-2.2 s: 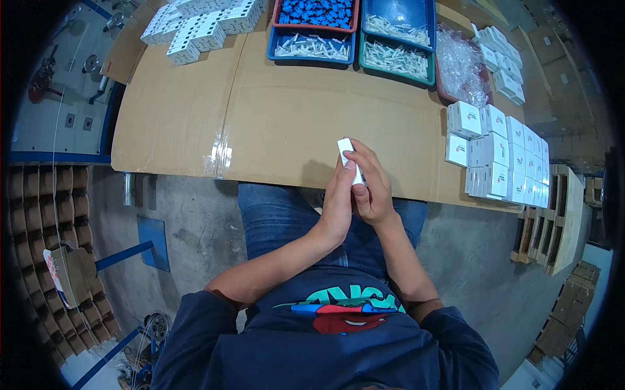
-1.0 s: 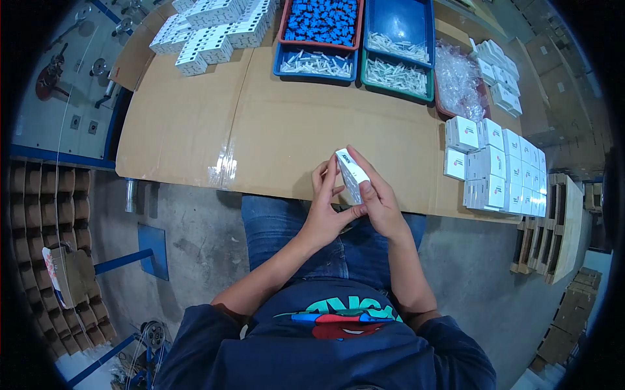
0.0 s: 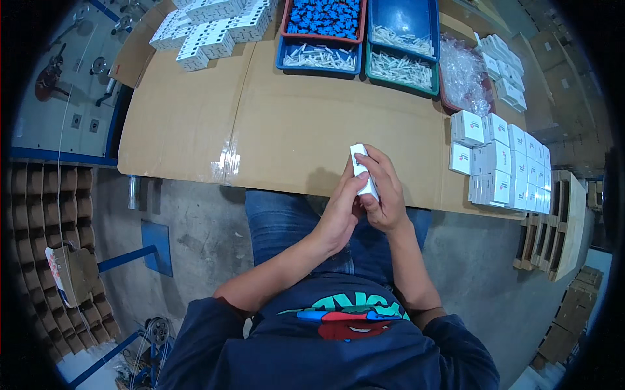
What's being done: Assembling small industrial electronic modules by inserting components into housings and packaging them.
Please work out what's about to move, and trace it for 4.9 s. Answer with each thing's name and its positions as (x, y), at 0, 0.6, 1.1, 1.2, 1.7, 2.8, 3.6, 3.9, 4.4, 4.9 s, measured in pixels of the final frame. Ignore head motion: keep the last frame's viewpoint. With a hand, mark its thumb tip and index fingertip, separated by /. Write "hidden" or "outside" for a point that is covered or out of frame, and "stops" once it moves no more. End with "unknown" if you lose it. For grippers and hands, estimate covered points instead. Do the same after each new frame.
small white cardboard box: (363, 172) (358, 173) (356, 172) (354, 173) (358, 168) (347, 183) (348, 207) (351, 203) (365, 196) (350, 189)
left hand: (360, 171)/(362, 157) (356, 175)/(360, 159) (355, 178)/(350, 157) (354, 177)/(349, 157) (360, 170)/(355, 153) (330, 165)/(358, 162) (357, 234)/(331, 159) (366, 244)/(339, 161) (354, 184)/(374, 183) (340, 176)/(366, 182)

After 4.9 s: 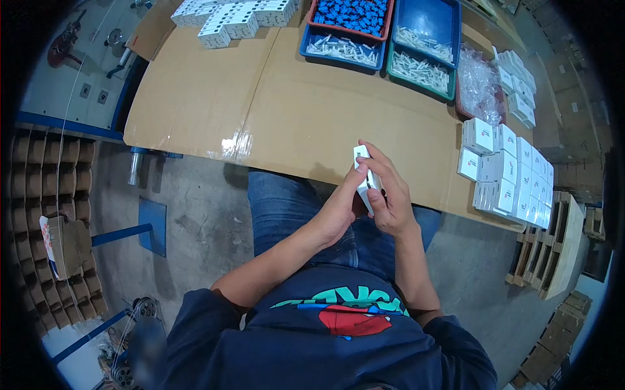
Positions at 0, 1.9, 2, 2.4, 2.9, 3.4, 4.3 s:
small white cardboard box: (366, 176) (362, 166) (362, 166) (362, 166) (357, 160) (351, 161) (357, 164)
left hand: (358, 163)/(380, 173) (360, 163)/(359, 156) (360, 163)/(360, 156) (359, 161)/(358, 155) (345, 148)/(351, 147) (336, 147)/(354, 148) (348, 157)/(335, 133)
right hand: (369, 187)/(361, 159) (373, 170)/(369, 153) (373, 170)/(369, 154) (375, 167)/(368, 154) (366, 178)/(369, 148) (350, 174)/(357, 142) (357, 178)/(359, 146)

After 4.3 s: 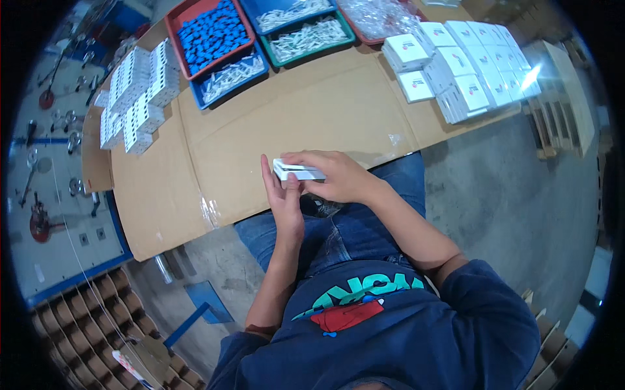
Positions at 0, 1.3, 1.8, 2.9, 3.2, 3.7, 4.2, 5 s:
small white cardboard box: (298, 172) (288, 162) (285, 168) (295, 169) (299, 166) (302, 167) (301, 168) (308, 170)
left hand: (284, 172)/(266, 155) (307, 172)/(275, 147) (257, 167)/(287, 149) (284, 166)/(298, 154) (286, 167)/(311, 155) (295, 165)/(311, 153) (296, 167)/(312, 152) (306, 166)/(291, 151)
right hand: (304, 185)/(284, 158) (308, 172)/(285, 151) (308, 179)/(291, 143) (302, 181)/(292, 157) (304, 182)/(288, 155) (308, 178)/(293, 157) (313, 174)/(295, 157) (315, 176)/(300, 151)

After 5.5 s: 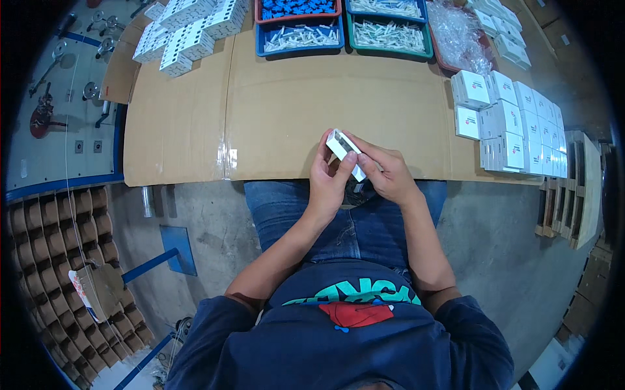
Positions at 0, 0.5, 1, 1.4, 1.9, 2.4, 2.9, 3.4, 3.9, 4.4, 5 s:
small white cardboard box: (347, 155) (340, 149) (351, 151) (347, 148) (334, 149) (340, 147) (348, 145) (346, 145) (342, 145) stops
left hand: (352, 154)/(334, 131) (323, 141)/(342, 141) (338, 143)/(362, 142) (339, 143)/(360, 139) (337, 144)/(321, 122) (350, 151)/(334, 125) (358, 157)/(331, 120) (365, 161)/(333, 122) (320, 144)/(327, 124) (324, 144)/(325, 125) (348, 162)/(336, 121)
right hand: (357, 160)/(349, 135) (352, 168)/(349, 131) (353, 162)/(348, 133) (359, 159)/(344, 133) (346, 166)/(342, 133) (355, 160)/(346, 137) (351, 162)/(341, 124) (349, 161)/(342, 128) (350, 164)/(340, 126) (348, 163)/(336, 129) (341, 178)/(337, 131)

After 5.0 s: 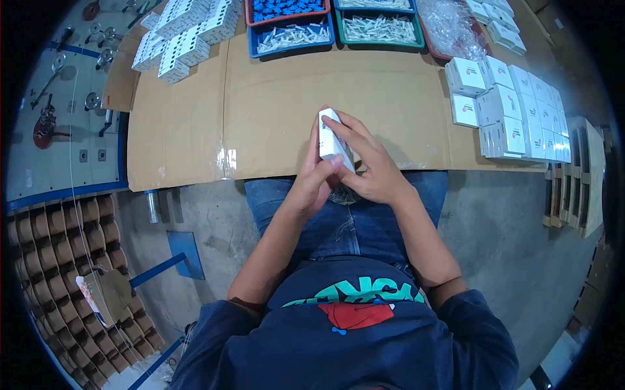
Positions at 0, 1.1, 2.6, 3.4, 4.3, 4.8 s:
left hand: (340, 152)/(329, 114) (334, 134)/(359, 134) (314, 128)/(339, 127) (330, 135)/(352, 131) (334, 141)/(354, 136) (332, 142)/(338, 127)
right hand: (336, 169)/(328, 122) (347, 156)/(339, 129) (336, 159)/(331, 131) (335, 173)/(330, 129) (348, 162)/(333, 132) (357, 155)/(332, 119)

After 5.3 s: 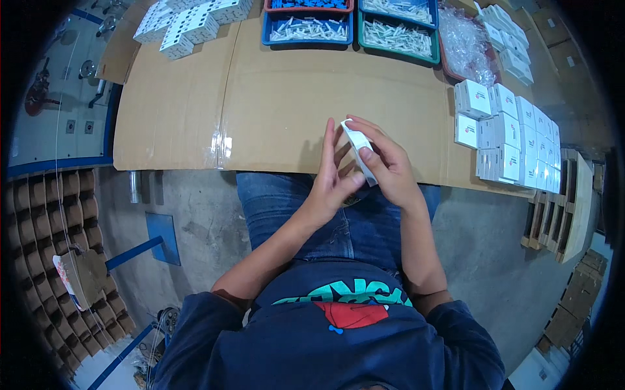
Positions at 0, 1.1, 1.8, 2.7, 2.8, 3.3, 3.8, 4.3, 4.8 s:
small white cardboard box: (359, 150) (351, 152) (353, 157) (355, 153) (355, 153) (352, 150) (352, 153) (352, 149) (339, 152)
left hand: (357, 165)/(331, 122) (339, 147)/(364, 144) (338, 143)/(364, 145) (341, 141)/(366, 146) (341, 141)/(366, 145) (348, 147)/(343, 126) (340, 142)/(357, 140) (351, 148)/(343, 124) (344, 148)/(330, 122)
right hand: (357, 154)/(348, 126) (353, 161)/(346, 136) (368, 154)/(346, 130) (363, 185)/(350, 126) (367, 185)/(353, 125) (370, 169)/(358, 118) (343, 175)/(344, 135) (359, 167)/(349, 137) (346, 167)/(343, 127)

